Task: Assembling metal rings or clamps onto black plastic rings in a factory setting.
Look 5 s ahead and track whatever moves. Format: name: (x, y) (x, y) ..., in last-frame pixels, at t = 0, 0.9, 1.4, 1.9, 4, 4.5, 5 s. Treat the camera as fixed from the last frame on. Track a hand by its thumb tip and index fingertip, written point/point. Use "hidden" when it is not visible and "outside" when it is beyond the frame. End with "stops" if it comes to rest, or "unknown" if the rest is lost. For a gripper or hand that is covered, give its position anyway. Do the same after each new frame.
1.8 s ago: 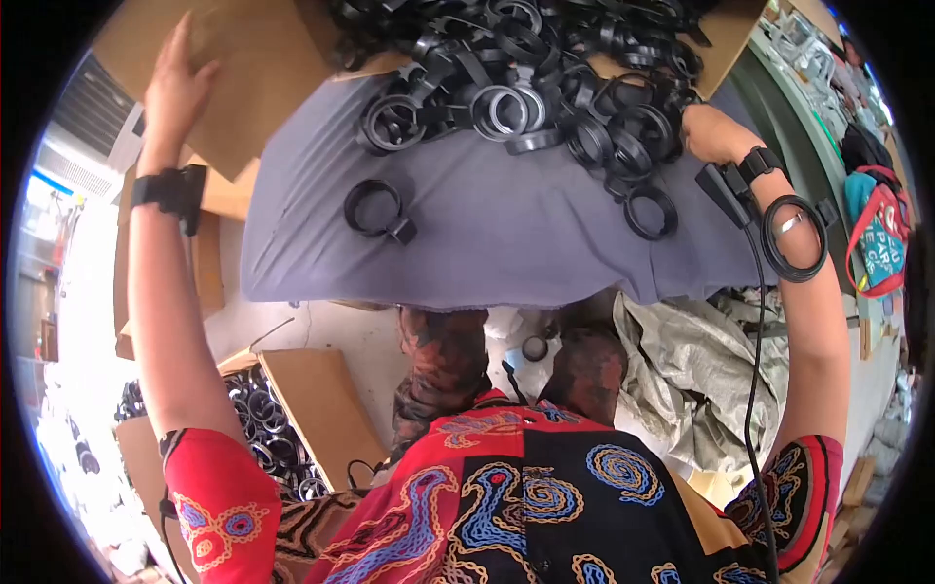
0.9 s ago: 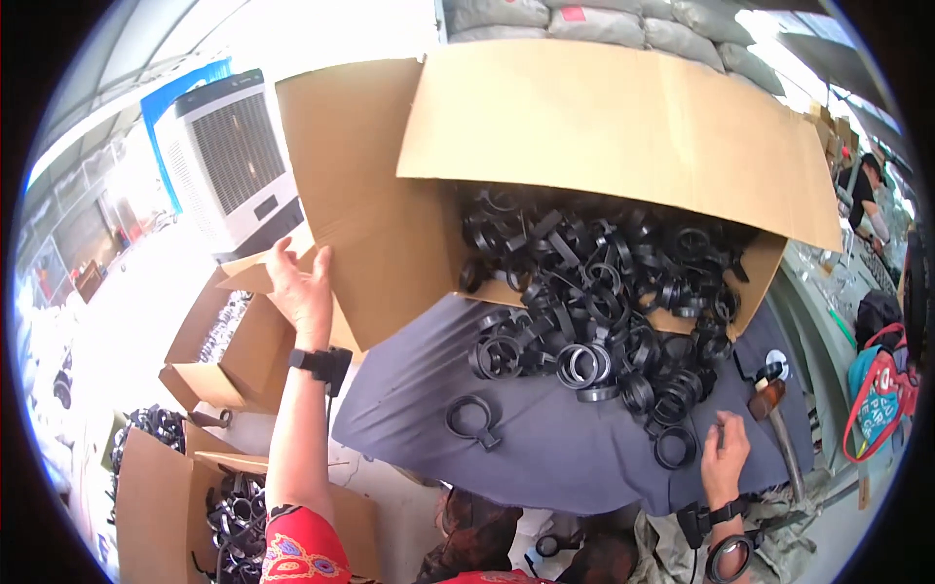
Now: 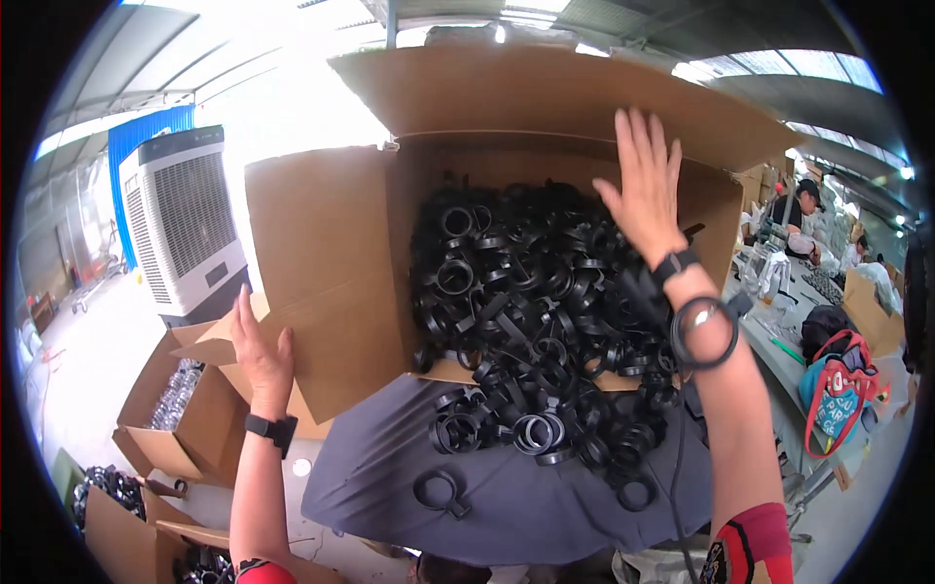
large cardboard box of black rings: (541, 234) (544, 265) (543, 262) (553, 258) (540, 258) (545, 255) (551, 252)
teal bag with red straps: (839, 394) (839, 394) (839, 394) (839, 394) (839, 394) (839, 394) (837, 371)
black plastic ring with tab: (706, 333) (688, 240) (694, 230) (689, 233) (748, 572) outside (836, 486)
left hand: (279, 329)/(243, 291) (405, 313)/(406, 305) (410, 325)/(404, 309) (411, 214)/(361, 173) (351, 151)/(348, 142) unknown
right hand: (602, 179)/(619, 115) (605, 157)/(597, 153) (616, 150)/(603, 145) (613, 160)/(603, 157) (752, 488)/(756, 469) (744, 505)/(759, 483) (805, 402)/(830, 365)

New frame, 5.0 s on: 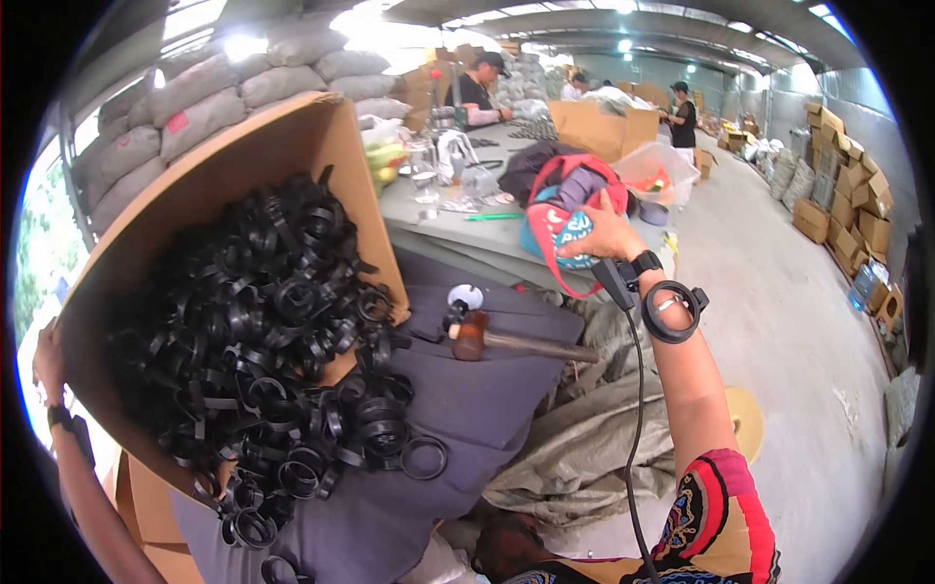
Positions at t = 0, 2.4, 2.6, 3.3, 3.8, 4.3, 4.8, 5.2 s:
large cardboard box of black rings: (226, 292) (223, 310) (243, 294) (232, 303) (239, 317) stops
teal bag with red straps: (573, 219) (171, 163) stops
black plastic ring with tab: (672, 311) (442, 399) (437, 385) (448, 380) stops
left hand: (56, 328)/(52, 321) (69, 374)/(40, 357) (106, 419)/(81, 404) (170, 486)/(135, 482) (199, 562)/(180, 554) unknown
right hand: (569, 253)/(581, 201) (479, 426)/(482, 405) (455, 419)/(460, 405) (478, 401)/(475, 371) (472, 442)/(467, 430) (403, 432)/(422, 428) (421, 444)/(423, 433) (428, 458)/(425, 444)

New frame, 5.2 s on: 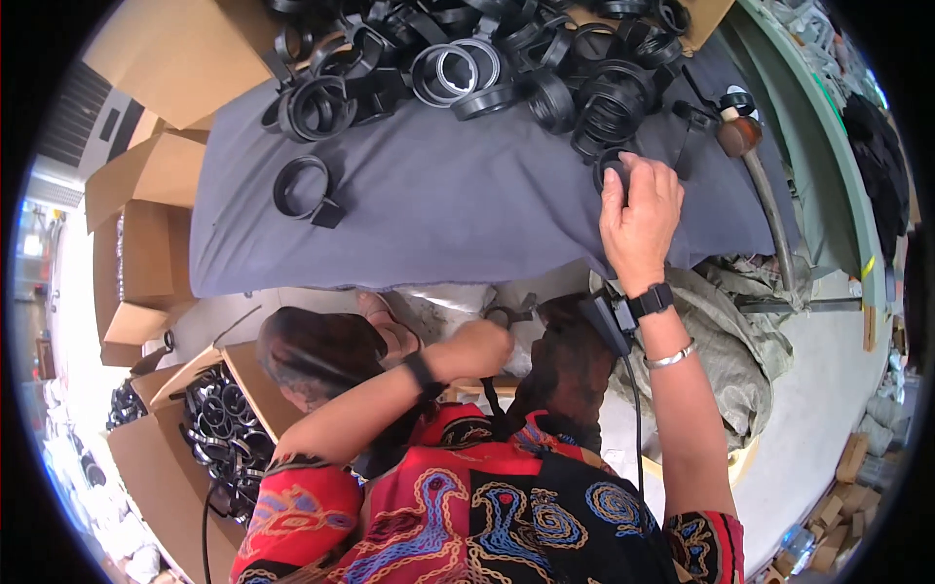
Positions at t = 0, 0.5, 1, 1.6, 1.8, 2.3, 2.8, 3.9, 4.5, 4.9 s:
black plastic ring with tab: (498, 317) (517, 315) (535, 313) (494, 188) (505, 106) outside hidden hidden hidden hidden
black plastic ring with tab: (302, 188) (302, 188) (302, 188) (302, 188) (302, 188) (302, 188) (302, 188) (302, 188) (337, 210) (340, 190)
grey table cloth: (475, 204) (475, 204) (475, 204) (548, 179) (539, 150) (535, 199) (535, 199) (482, 183) (517, 203) (517, 203)
left hand: (500, 356)/(504, 351) (494, 396)/(492, 390) (517, 333)/(516, 323) (491, 170)/(492, 151) (511, 92)/(508, 83) outside (613, 245)/(608, 201) (525, 313)/(518, 304) (357, 251)/(324, 183) (351, 211)/(305, 159)
right hand: (610, 176)/(623, 160) (647, 179)/(659, 160) (602, 184)/(629, 165) (531, 350)/(549, 315) (522, 356)/(540, 318) (555, 366)/(573, 325) (571, 352)/(592, 315) (621, 280)/(611, 271) (412, 297)/(371, 193) (391, 153)/(347, 114)

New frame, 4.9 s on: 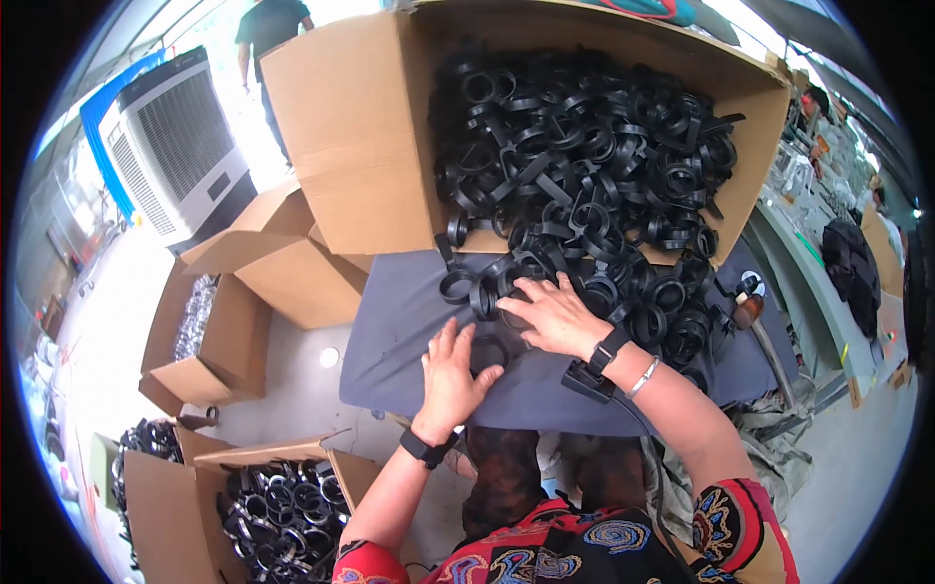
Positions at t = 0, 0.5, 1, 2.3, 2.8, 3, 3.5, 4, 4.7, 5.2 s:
grey-green woven sack: (745, 467) (745, 467) (745, 467) (745, 467) (745, 467) (745, 467) (745, 467) (729, 476) (735, 485) (734, 488)
black plastic ring with tab: (486, 355) (591, 346) stops
heap of black plastic rings: (584, 299) (599, 288) (610, 280) stops
left hand: (495, 371)/(469, 327) (527, 273)/(512, 267) (561, 279)/(542, 260) (483, 308)/(478, 306) (507, 345)/(505, 336) (478, 318)/(473, 304) (440, 326)/(441, 316) (482, 374)/(483, 369) (635, 381)/(638, 362) (352, 254)/(311, 234)
right hand: (528, 336)/(504, 303) (584, 313)/(557, 286) (630, 319)/(629, 282) (755, 335)/(770, 315) (752, 355)/(762, 355) (750, 362)/(759, 362) (725, 468)/(719, 479) (707, 498)/(715, 482) (735, 499)/(733, 492) (785, 458)/(780, 450)

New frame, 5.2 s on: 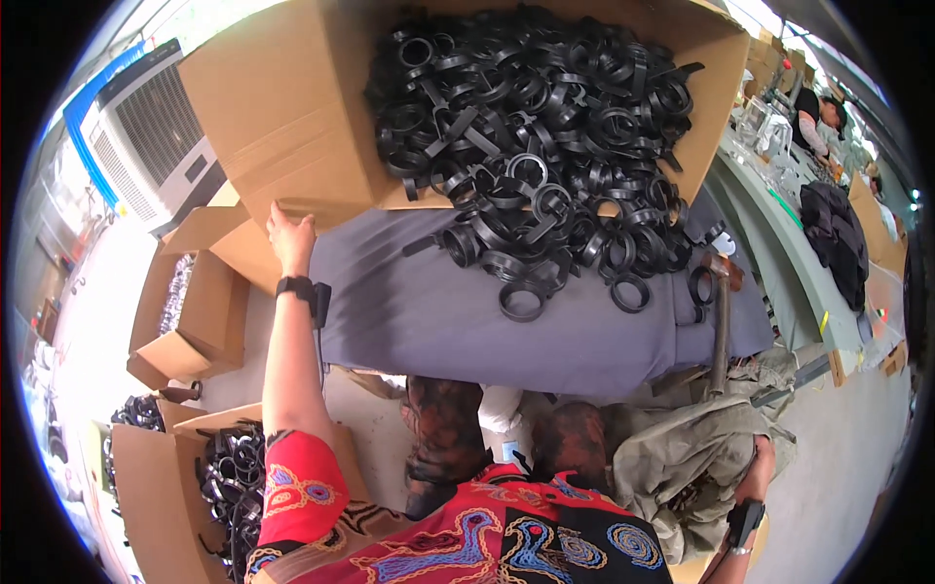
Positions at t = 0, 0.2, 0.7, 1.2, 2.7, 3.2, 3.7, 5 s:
large cardboard box of black rings: (519, 95) (517, 106) (512, 97) (496, 102) (533, 68) (541, 106) (542, 104) (531, 86)
grey-green woven sack: (694, 467) (685, 468) (694, 463) (668, 470) hidden (692, 439) (679, 460) (685, 434)
left hand: (306, 216)/(268, 200) (329, 199)/(304, 177) (335, 189)/(326, 177) (281, 216)/(281, 210) (397, 169)/(397, 156) (393, 189)/(391, 194) (364, 180)/(362, 181) (357, 195)/(359, 195)
right hand: (760, 440)/(756, 431) (752, 433)/(763, 425) (685, 486)/(684, 490) (618, 500)/(629, 487) (690, 424)/(693, 419) (681, 465)/(684, 461) (714, 485)/(708, 486) (823, 230)/(866, 232)

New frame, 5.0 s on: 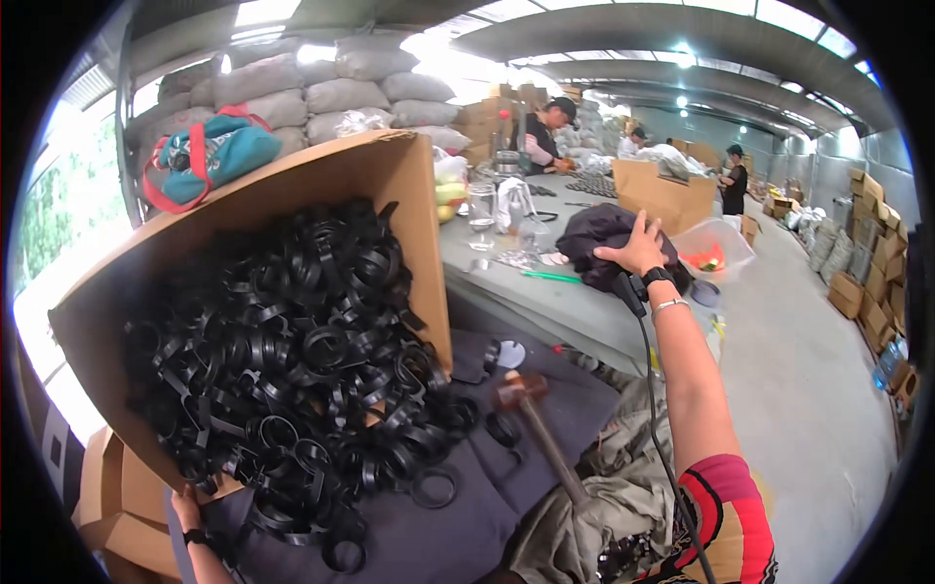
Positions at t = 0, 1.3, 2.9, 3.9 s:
large cardboard box of black rings: (263, 307) (272, 356) (240, 296) (254, 314)
dark bundled garment: (614, 245) (48, 341) (159, 441) (174, 394)
left hand: (182, 485)/(184, 483) (205, 474)/(200, 461) (206, 461)/(193, 458) (176, 411)/(182, 410)
right hand: (598, 258)/(645, 214) (36, 255)/(39, 243) (170, 448)/(162, 429) (166, 461)/(163, 453)

